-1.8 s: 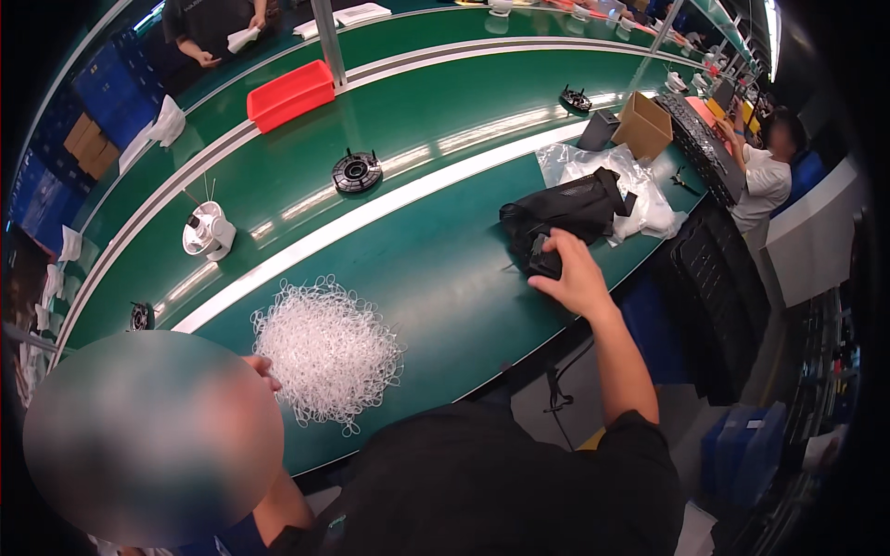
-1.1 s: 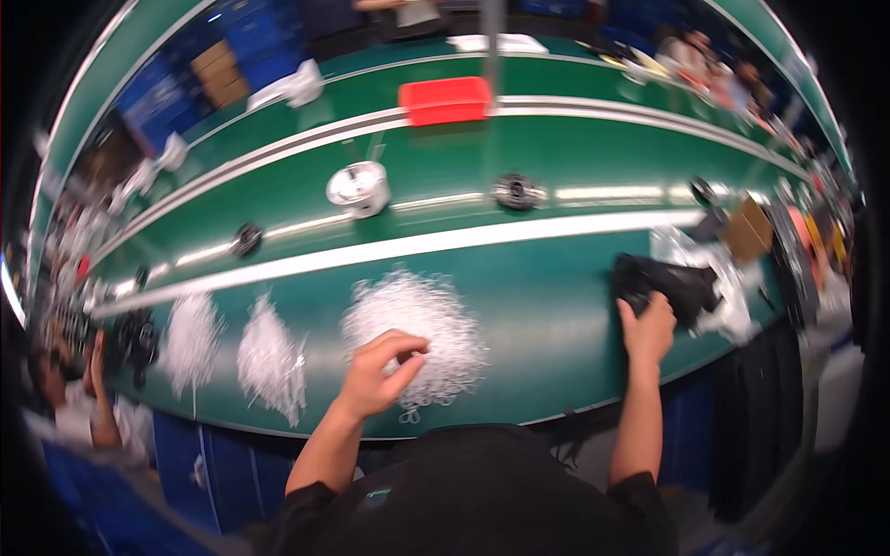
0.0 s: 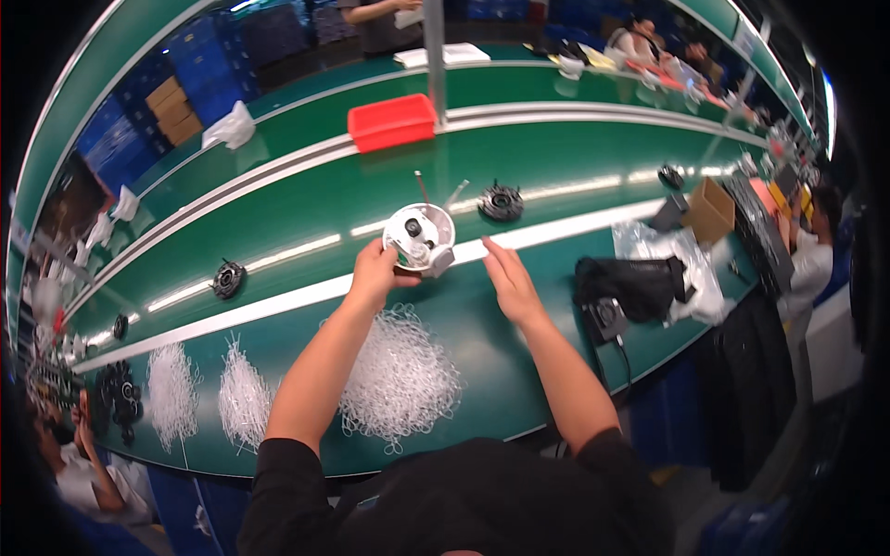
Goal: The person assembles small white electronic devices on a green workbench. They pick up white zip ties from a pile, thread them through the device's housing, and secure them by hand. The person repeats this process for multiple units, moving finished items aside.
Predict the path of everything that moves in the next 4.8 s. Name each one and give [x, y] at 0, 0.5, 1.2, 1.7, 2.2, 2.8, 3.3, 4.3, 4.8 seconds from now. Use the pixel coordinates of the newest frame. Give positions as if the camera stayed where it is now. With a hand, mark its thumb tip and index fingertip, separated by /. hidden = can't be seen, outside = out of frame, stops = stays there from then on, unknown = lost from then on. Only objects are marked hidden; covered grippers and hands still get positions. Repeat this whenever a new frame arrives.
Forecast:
white round device housing: [420, 238] [490, 305] [486, 309] [494, 309] [496, 308] [495, 309] [505, 309] stops
looped white zip tie: hidden hidden hidden [428, 327] [412, 315] [408, 307] [471, 274] [482, 281] hidden
left hand: [395, 250]/[408, 243] [460, 302]/[466, 300] [444, 345]/[430, 342] [429, 328]/[421, 328] [408, 314]/[404, 314] [401, 310]/[397, 297] [463, 275]/[466, 261] [477, 284]/[478, 280] [469, 291]/[472, 287]
right hand: [488, 259]/[486, 245] [495, 269]/[491, 265] [512, 269]/[504, 261] [506, 274]/[499, 269] [504, 280]/[501, 272] [504, 284]/[501, 278] [495, 286]/[493, 281] [507, 265]/[500, 267] [490, 294]/[494, 285]

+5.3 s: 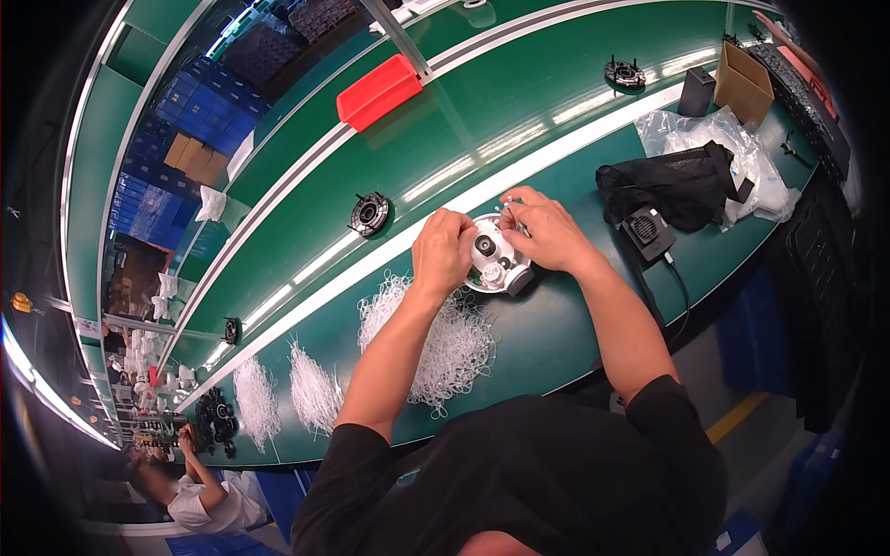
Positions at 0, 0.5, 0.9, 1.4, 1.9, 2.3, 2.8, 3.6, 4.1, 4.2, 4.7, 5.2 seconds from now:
white round device housing: [495, 254] [489, 221] [417, 161] [362, 224] stops
white zip tie: hidden hidden hidden hidden hidden [286, 321] [364, 303] [393, 310] [393, 309] [394, 310] [401, 309] hidden
left hand: [471, 230]/[465, 228] [463, 223]/[469, 226] [429, 161]/[438, 169] [330, 310]/[330, 315] [309, 346]/[306, 343] [294, 325]/[293, 326] [353, 305]/[353, 299] [389, 315]/[385, 309] [391, 315]/[387, 309] [391, 315]/[388, 309] [402, 314]/[399, 307] [339, 328]/[335, 326]
right hand: [509, 232]/[510, 224] [533, 183]/[533, 185] [515, 201]/[520, 196] [532, 191]/[533, 186] [536, 191]/[537, 186] [538, 189]/[540, 186] [404, 303]/[400, 288] [401, 310]/[394, 295] [408, 311]/[393, 303] [408, 311]/[392, 303] [408, 311]/[397, 294] [413, 305]/[410, 298]

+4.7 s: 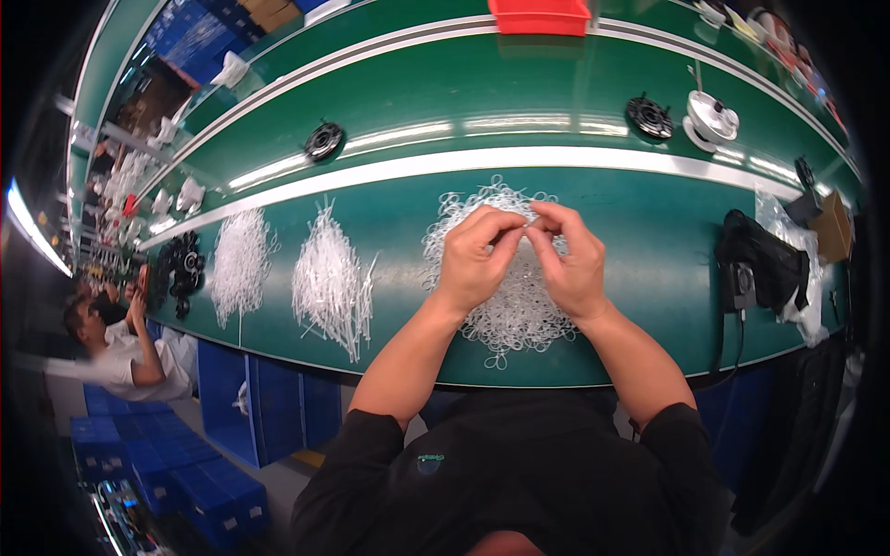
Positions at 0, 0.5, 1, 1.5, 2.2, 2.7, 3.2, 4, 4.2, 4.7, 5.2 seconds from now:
white zip tie: hidden hidden hidden hidden [338, 192] [505, 232] [513, 235] [514, 237] [512, 236] hidden hidden
left hand: [519, 231]/[523, 221] [414, 212]/[408, 206] [335, 213]/[328, 216] [334, 214]/[328, 211] [341, 193]/[336, 194] [491, 219]/[494, 213] [505, 236]/[506, 230] [505, 235]/[504, 229] [508, 242]/[509, 235] [470, 208]/[467, 198] [327, 201]/[322, 202]
right hand: [535, 231]/[539, 206] [537, 227]/[540, 218] [534, 230]/[534, 223] [526, 237]/[528, 232] [526, 237]/[528, 232] [516, 251]/[519, 236] [525, 243]/[526, 235] [525, 243]/[525, 238] [525, 240]/[525, 237] [530, 236]/[532, 231] [521, 241]/[524, 237]

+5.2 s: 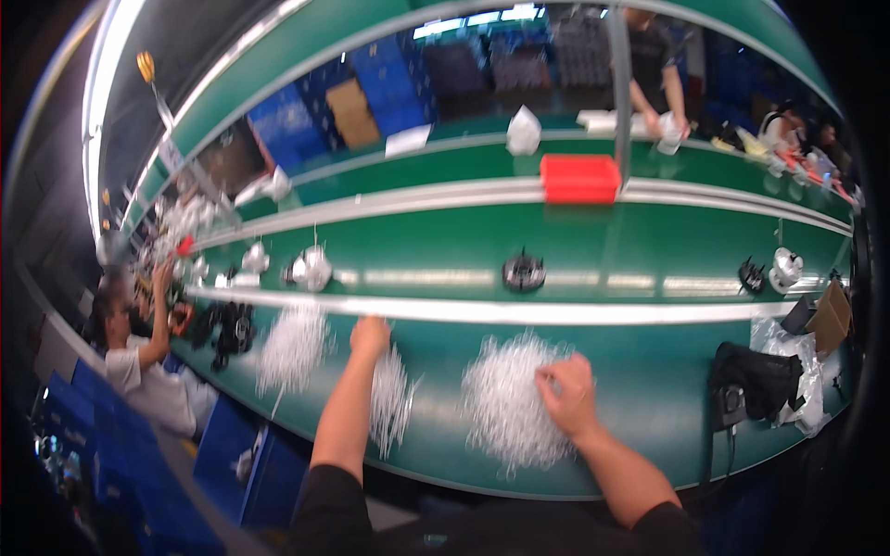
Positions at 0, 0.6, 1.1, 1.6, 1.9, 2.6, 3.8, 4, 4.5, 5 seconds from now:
white zip tie: hidden [428, 304] [538, 368] [542, 368] [541, 368] [552, 369] hidden hidden hidden hidden
white zip tie: hidden hidden hidden hidden hidden hidden [495, 336] [550, 356] [549, 364] [541, 372]
left hand: [383, 323]/[378, 322] [424, 297]/[421, 296] [528, 361]/[528, 355] [535, 364]/[535, 359] [533, 362]/[533, 356] [531, 364]/[528, 358] [481, 324]/[480, 326] [539, 348]/[541, 346] [541, 367]/[539, 362] [537, 368]/[535, 362]
right hand: [541, 380]/[544, 377] [544, 376]/[548, 365] [545, 377]/[549, 367] [551, 373]/[552, 365] [550, 375]/[549, 367] [556, 369]/[558, 363] [551, 376]/[552, 364] [550, 378]/[551, 367] [560, 371]/[563, 360] [548, 376]/[550, 371]

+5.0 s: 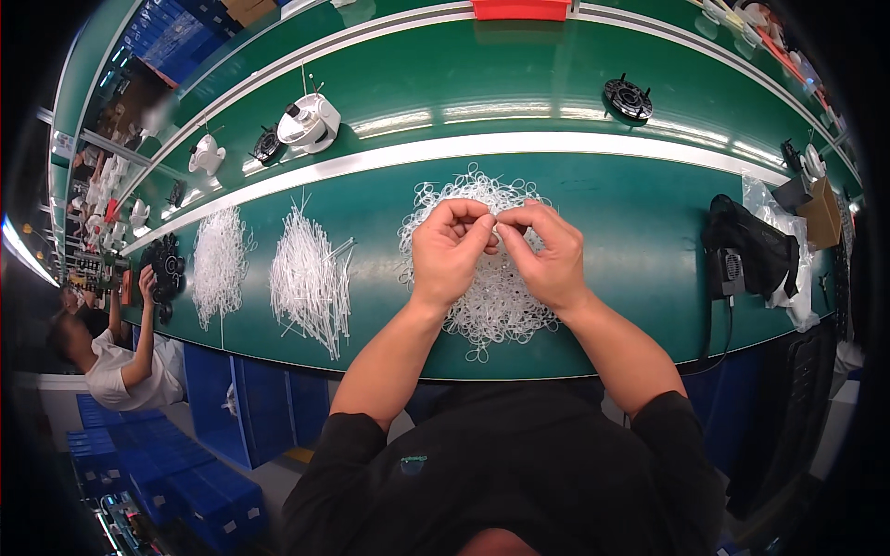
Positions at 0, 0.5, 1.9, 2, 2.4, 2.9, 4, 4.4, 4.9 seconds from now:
white zip tie: hidden hidden [345, 215] [354, 201] [493, 216] [498, 227] [492, 226] [511, 208] [511, 208]
left hand: [489, 218]/[485, 210] [490, 223]/[488, 214] [348, 217]/[343, 215] [354, 204]/[351, 202] [481, 207]/[478, 199] [488, 230]/[489, 225] [489, 237]/[492, 229] [499, 222]/[501, 214] [501, 227]/[504, 217]
right hand: [506, 228]/[507, 222] [507, 225]/[508, 222] [504, 227]/[505, 216] [504, 230]/[505, 213] [499, 236]/[499, 225] [509, 226]/[524, 189] [502, 228]/[502, 220] [520, 215]/[520, 198] [522, 213]/[527, 202]

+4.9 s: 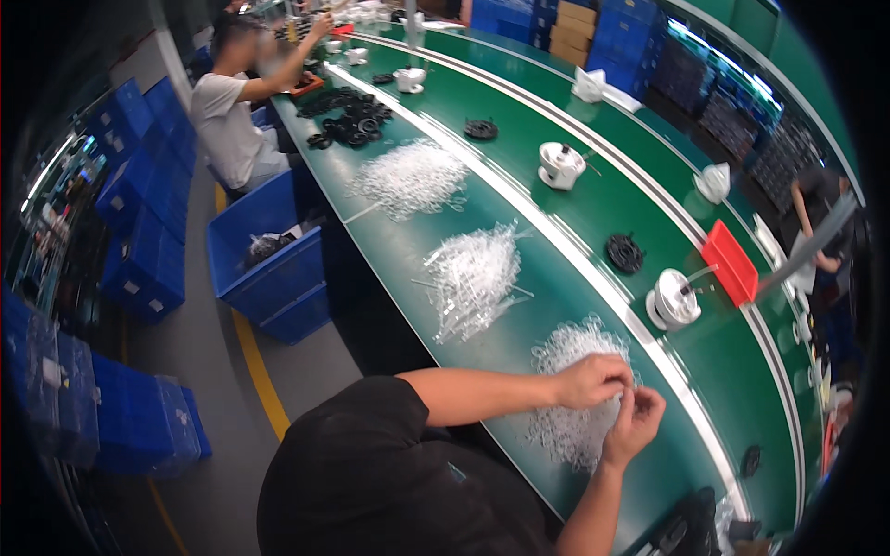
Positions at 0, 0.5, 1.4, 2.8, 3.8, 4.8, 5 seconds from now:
white round device housing: [673, 300] [673, 300] [673, 300] [669, 451] [676, 447] stops
white zip tie: [630, 385] [618, 386] [664, 415] hidden [697, 401] [686, 416] hidden
left hand: [617, 389]/[624, 386] [615, 381]/[626, 379] [664, 409]/[662, 408] [658, 429]/[656, 418] [696, 399]/[700, 387] [680, 420]/[677, 415] [676, 420]/[678, 416]
right hand: [630, 393]/[638, 391] [615, 391]/[628, 390] [666, 419]/[673, 415] [693, 424]/[686, 417] [695, 421]/[693, 414] [696, 419]/[693, 416] [710, 421]/[702, 420]

